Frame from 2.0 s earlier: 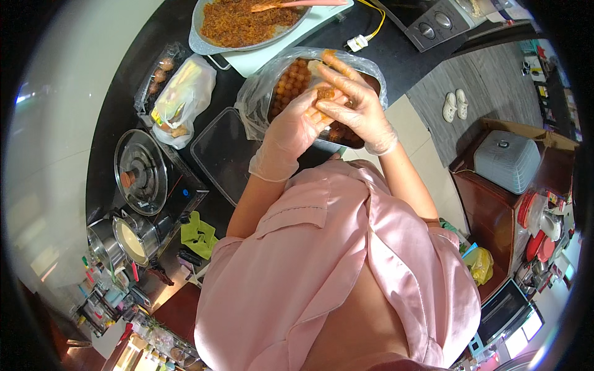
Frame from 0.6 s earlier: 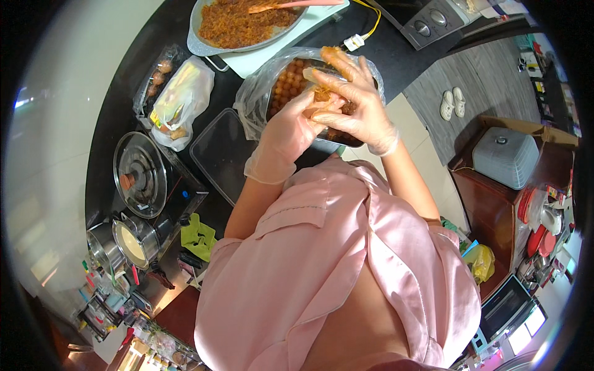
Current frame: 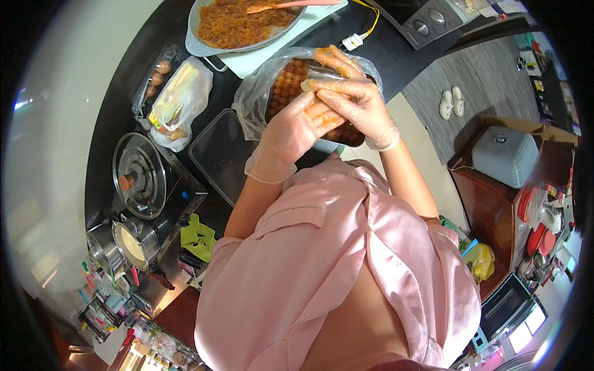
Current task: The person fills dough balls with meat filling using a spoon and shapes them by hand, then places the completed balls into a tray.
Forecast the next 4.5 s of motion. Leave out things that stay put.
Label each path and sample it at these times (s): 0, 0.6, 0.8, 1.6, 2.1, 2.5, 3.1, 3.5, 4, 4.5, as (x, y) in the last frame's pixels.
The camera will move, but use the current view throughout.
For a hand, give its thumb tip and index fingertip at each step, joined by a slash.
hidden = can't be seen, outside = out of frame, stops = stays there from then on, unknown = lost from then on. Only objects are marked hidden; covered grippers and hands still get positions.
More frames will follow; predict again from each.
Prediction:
orange-brown filling ball: (318, 94) (321, 80) (322, 82) (325, 83) (309, 90) hidden hidden hidden hidden hidden
left hand: (304, 89)/(326, 86) (317, 99)/(327, 81) (321, 100)/(332, 83) (306, 84)/(318, 76) (294, 78)/(314, 71) (270, 80)/(313, 74) (274, 83)/(316, 70) (271, 86)/(327, 75) (255, 89)/(312, 76) (258, 86)/(318, 74)
right hand: (325, 94)/(313, 80) (326, 96)/(322, 78) (320, 96)/(322, 80) (342, 70)/(335, 50) (333, 85)/(329, 65) (299, 118)/(294, 77) (304, 123)/(302, 77) (301, 122)/(298, 75) (300, 130)/(299, 81) (302, 119)/(299, 72)

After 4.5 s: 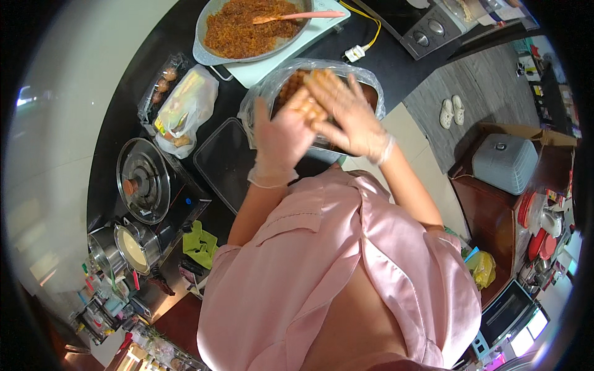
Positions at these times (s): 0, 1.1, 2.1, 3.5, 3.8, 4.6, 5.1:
orange-brown filling ball: hidden hidden hidden hidden hidden outside (254, 14)
left hand: (263, 95)/(321, 84) (306, 94)/(327, 86) (340, 86)/(345, 85) (293, 97)/(304, 85) (284, 96)/(299, 84) (251, 46)/(256, 35) (246, 13)/(250, 7)
right hand: (305, 129)/(303, 82) (319, 111)/(315, 85) (427, 77)/(387, 57) (287, 10)/(290, 5) (282, 14)/(284, 7) outside (258, 11)/(255, 13)

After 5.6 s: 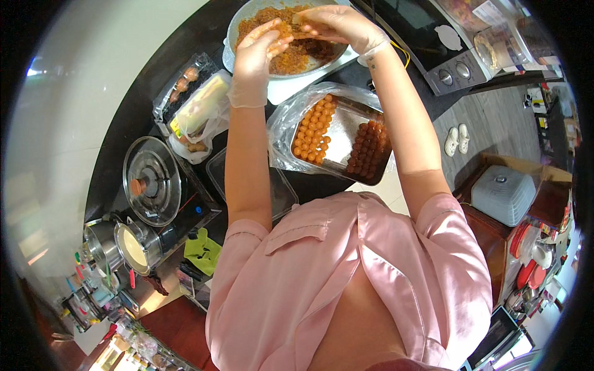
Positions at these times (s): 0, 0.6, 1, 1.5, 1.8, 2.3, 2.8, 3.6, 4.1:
orange-brown filling ball: (283, 30) (265, 36) (267, 34) (283, 29) (284, 31) (280, 28) (264, 38) (266, 39) (255, 46)
left hand: (274, 30)/(276, 23) (258, 35)/(261, 27) (254, 33)/(261, 25) (271, 33)/(277, 25) (272, 31)/(280, 22) (268, 30)/(278, 21) (250, 38)/(260, 32) (251, 41)/(257, 34) (244, 49)/(251, 37)
right hand: (307, 16)/(299, 19) (315, 22)/(319, 20) (302, 17)/(309, 16) (287, 27)/(286, 17) (288, 29)/(288, 21) (291, 30)/(294, 20) (307, 24)/(323, 17) (303, 7)/(300, 11) (298, 15)/(300, 12)

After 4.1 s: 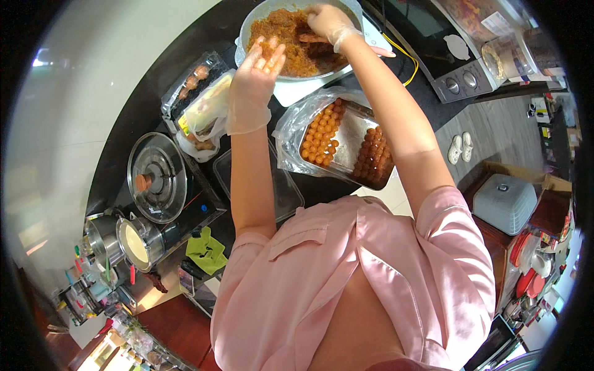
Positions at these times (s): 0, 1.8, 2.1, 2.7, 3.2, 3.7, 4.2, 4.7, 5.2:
orange-brown filling ball: (267, 48) (356, 117) (360, 113) (349, 122) (355, 124) (352, 121) (356, 122) hidden hidden
left hand: (256, 50)/(263, 38) (346, 134)/(348, 109) (336, 136)/(352, 114) (332, 112)/(342, 103) (341, 120)/(355, 111) (335, 118)/(355, 113) (340, 120)/(350, 108) (294, 117)/(345, 110) (297, 117)/(349, 116)
right hand: (309, 19)/(311, 16) (367, 125)/(374, 95) (362, 120)/(365, 104) (354, 142)/(357, 106) (356, 136)/(354, 111) (356, 127)/(353, 107) (382, 120)/(367, 92) (345, 161)/(345, 121) (353, 148)/(356, 109)

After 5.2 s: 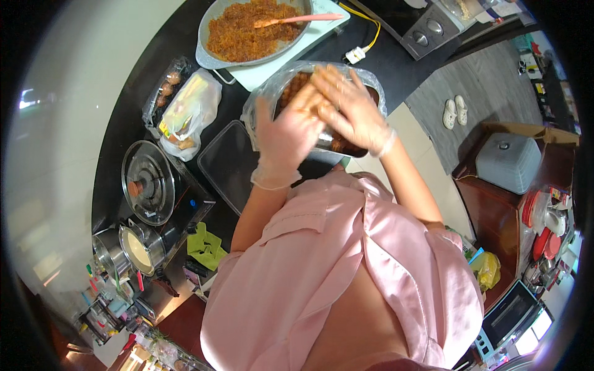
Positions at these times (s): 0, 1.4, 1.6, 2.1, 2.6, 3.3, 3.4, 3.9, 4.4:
left hand: (258, 97)/(312, 86) (277, 93)/(313, 83) (251, 94)/(301, 76) (260, 97)/(316, 86) (290, 92)/(321, 86) (309, 105)/(328, 90) (309, 102)/(328, 88) (311, 98)/(324, 85) (305, 92)/(319, 84)
right hand: (316, 114)/(313, 76) (315, 129)/(311, 85) (309, 126)/(306, 82) (304, 131)/(293, 90) (342, 88)/(329, 75) (324, 108)/(317, 86) (327, 105)/(315, 86) (325, 98)/(315, 78) (336, 90)/(315, 75)

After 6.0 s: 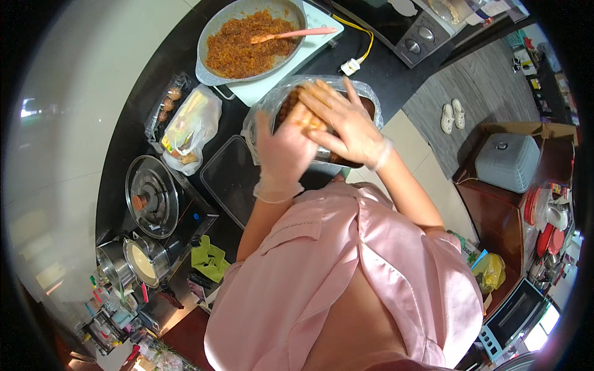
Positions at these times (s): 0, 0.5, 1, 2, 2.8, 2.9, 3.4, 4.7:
orange-brown filling ball: hidden (302, 124) (317, 117) hidden hidden hidden hidden hidden
left hand: (280, 113)/(313, 101) (276, 113)/(308, 98) (307, 113)/(326, 103) (333, 99)/(338, 96) (346, 101)/(338, 104) (345, 101)/(337, 102) (325, 114)/(323, 116) (332, 129)/(325, 116)
right hand: (306, 146)/(300, 102) (310, 132)/(300, 94) (320, 126)/(317, 107) (424, 97)/(394, 86) (427, 97)/(393, 88) (429, 97)/(394, 87) (423, 96)/(391, 89) (422, 91)/(388, 86)

